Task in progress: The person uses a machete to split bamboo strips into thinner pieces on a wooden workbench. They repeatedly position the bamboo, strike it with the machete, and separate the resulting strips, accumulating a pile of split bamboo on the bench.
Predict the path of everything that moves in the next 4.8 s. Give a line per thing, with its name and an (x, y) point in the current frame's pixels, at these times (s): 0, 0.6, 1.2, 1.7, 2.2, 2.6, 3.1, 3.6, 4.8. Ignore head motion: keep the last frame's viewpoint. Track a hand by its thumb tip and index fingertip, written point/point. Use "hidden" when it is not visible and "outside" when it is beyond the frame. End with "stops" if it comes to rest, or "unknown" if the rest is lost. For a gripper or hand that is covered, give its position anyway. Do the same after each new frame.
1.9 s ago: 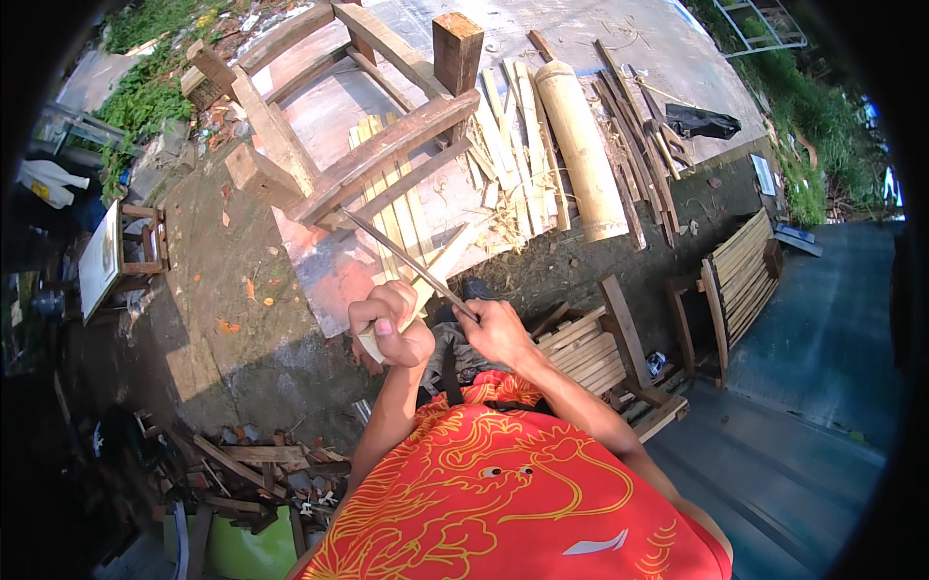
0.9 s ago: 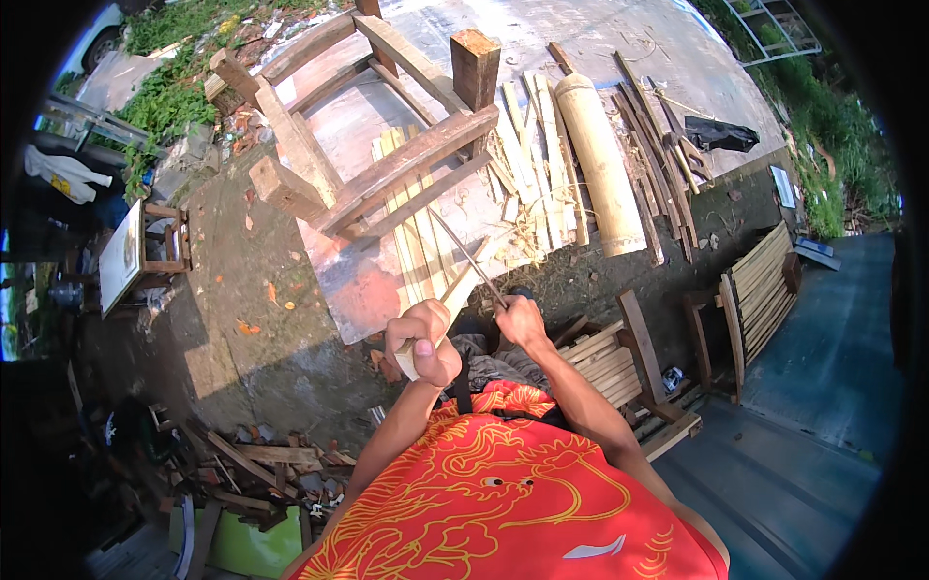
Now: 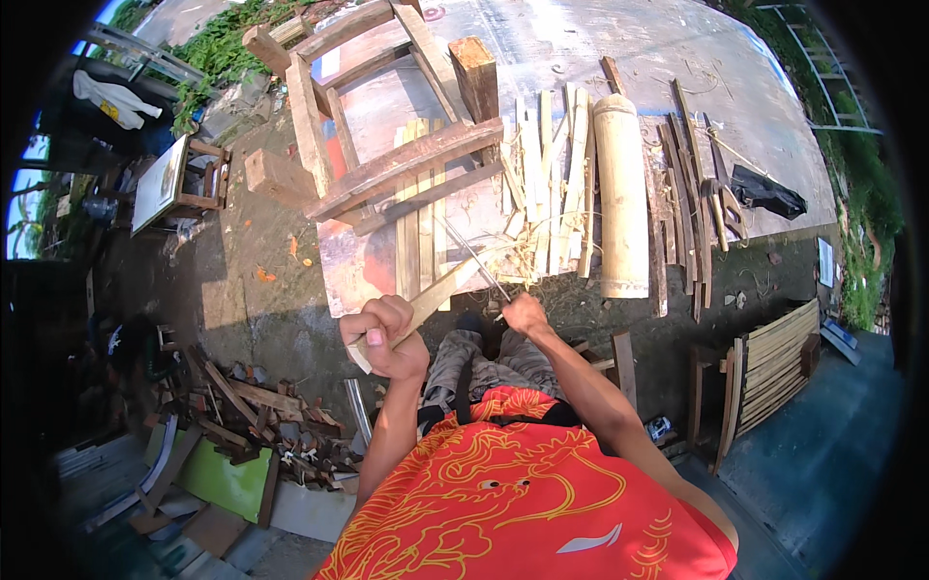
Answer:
machete with wooden handle: (483, 267) (498, 277) (440, 283) (495, 269) (493, 267) (455, 244) (499, 267) (487, 262) (497, 270)
pale bamboo strip: (436, 294) (460, 315) (441, 314) (425, 305) (410, 286) (413, 272) (421, 287) (424, 282) (404, 261)
left hand: (368, 330)/(374, 331) (416, 344)/(416, 346) (402, 339)/(406, 340) (390, 346)/(392, 340) (344, 314)/(351, 314) (343, 283)/(346, 284) (361, 327)/(370, 320) (360, 316)/(365, 312) (336, 257)/(343, 261)
right hand: (504, 301)/(515, 311) (511, 306)/(517, 315) (477, 316)/(485, 324) (486, 294)/(493, 314) (497, 305)/(499, 311) (465, 298)/(467, 309) (478, 299)/(483, 310) (482, 297)/(485, 302) (485, 314)/(497, 321)

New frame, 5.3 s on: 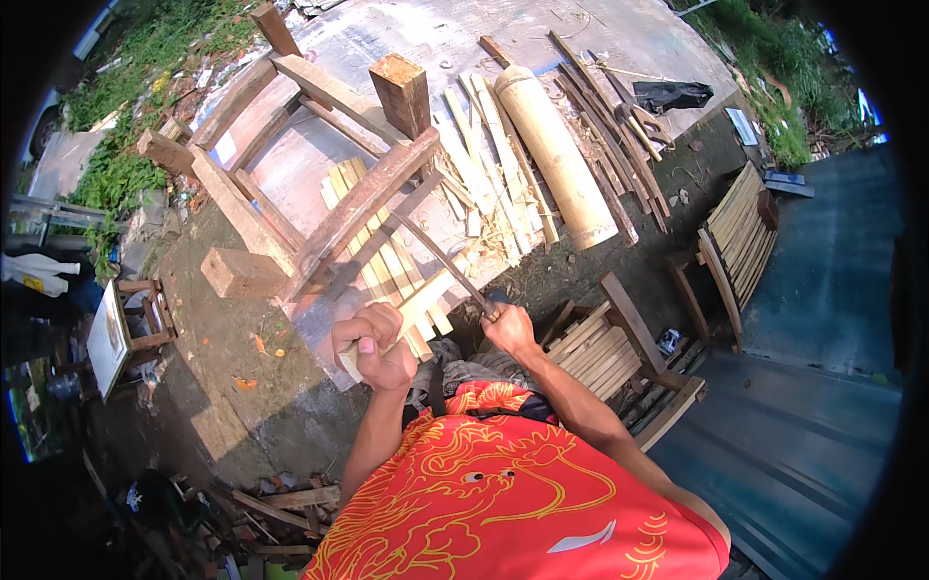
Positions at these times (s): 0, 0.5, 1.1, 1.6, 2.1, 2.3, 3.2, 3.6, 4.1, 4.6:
machete with wooden handle: (454, 273) (475, 269) (453, 269) (478, 280) (475, 288) (476, 277) (442, 274) (469, 280) (440, 269) (465, 282)
pale bamboo strip: (412, 307) (428, 294) (428, 293) (418, 288) (430, 277) (430, 272) (421, 271) (437, 283) (440, 279) (444, 278)
left hand: (366, 336)/(372, 339) (392, 305)/(397, 305) (368, 297)/(375, 301) (334, 279)/(347, 284) (317, 255)/(344, 267) (318, 248)/(345, 256) (303, 247)/(330, 259) (333, 265)/(357, 278) (341, 258)/(366, 270) (346, 251)/(368, 265)
right hand: (483, 316)/(495, 319) (488, 325)/(495, 328) (473, 335)/(486, 338) (476, 333)/(483, 342) (476, 324)/(479, 325) (472, 324)/(474, 338) (461, 339)/(464, 341) (473, 333)/(480, 339) (463, 338)/(472, 344) (473, 333)/(480, 340)

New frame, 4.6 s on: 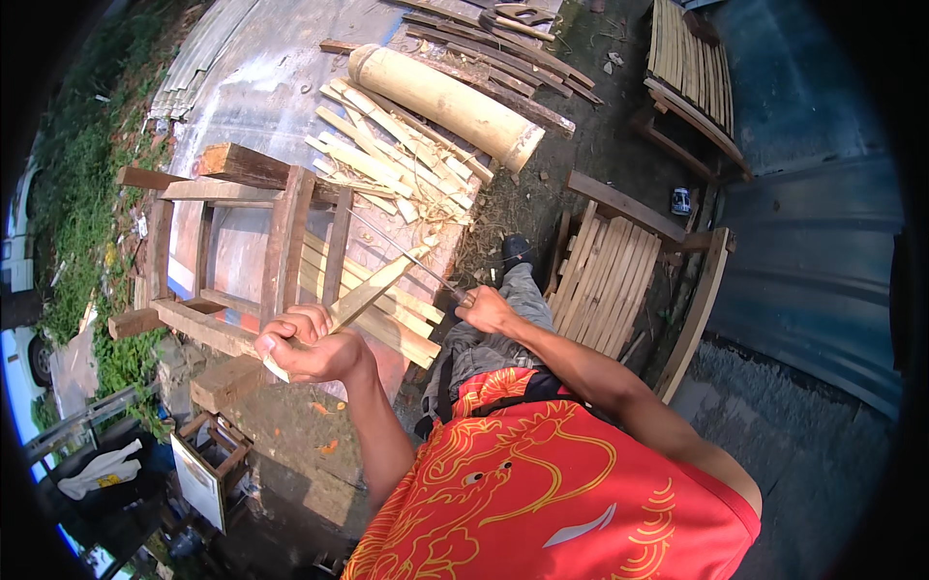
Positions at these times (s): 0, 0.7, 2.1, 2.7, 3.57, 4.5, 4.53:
machete with wooden handle: (425, 268) (434, 268) (446, 249) (426, 272) (398, 272) stops
pale bamboo strip: (356, 300) (349, 308) (352, 308) (334, 326) (320, 324) (347, 328) (347, 323)
left hand: (258, 334)/(286, 331) (258, 346)/(282, 341) (265, 349)/(286, 339) (274, 354)/(293, 345) (255, 360)/(272, 351) (293, 368)/(310, 363) (291, 368)/(309, 362)
right hand: (458, 311)/(471, 312) (461, 307)/(472, 309) (466, 297)/(478, 300) (458, 315)/(473, 313) (446, 315)/(464, 315) (440, 321)/(451, 324) (439, 319)/(450, 321)

